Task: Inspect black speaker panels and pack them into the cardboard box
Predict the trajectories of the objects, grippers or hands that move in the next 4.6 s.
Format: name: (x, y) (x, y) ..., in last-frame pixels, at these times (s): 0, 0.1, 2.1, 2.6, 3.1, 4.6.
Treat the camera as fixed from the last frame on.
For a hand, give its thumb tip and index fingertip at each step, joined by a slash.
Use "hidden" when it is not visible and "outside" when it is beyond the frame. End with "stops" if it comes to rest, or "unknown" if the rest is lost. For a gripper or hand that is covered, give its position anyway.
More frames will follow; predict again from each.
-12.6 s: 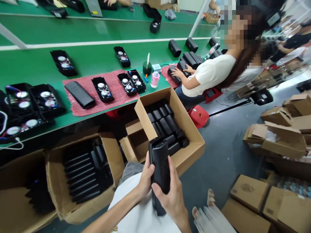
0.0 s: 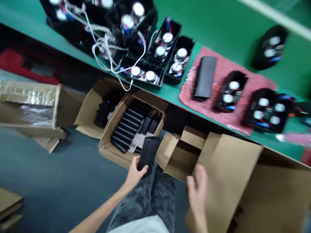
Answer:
black speaker panel: (148, 155) (177, 190) hidden hidden hidden hidden
left hand: (147, 165)/(143, 159) (170, 206)/(165, 190) unknown

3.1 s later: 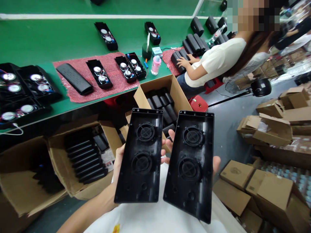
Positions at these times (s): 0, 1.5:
black speaker panel: (191, 163) (170, 120)
left hand: (129, 143)/(159, 143) (167, 113)/(164, 110)
right hand: (220, 154)/(171, 133) (172, 120)/(173, 116)

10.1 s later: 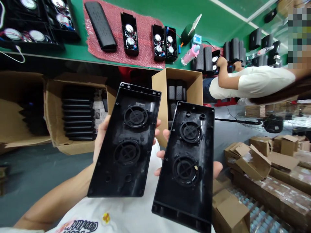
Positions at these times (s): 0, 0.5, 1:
black speaker panel: (127, 140) (141, 134) (162, 121)
black speaker panel: hidden (153, 132) (169, 125)
left hand: (109, 112)/(152, 119) (138, 130)/(148, 122) (160, 125)/(159, 117)

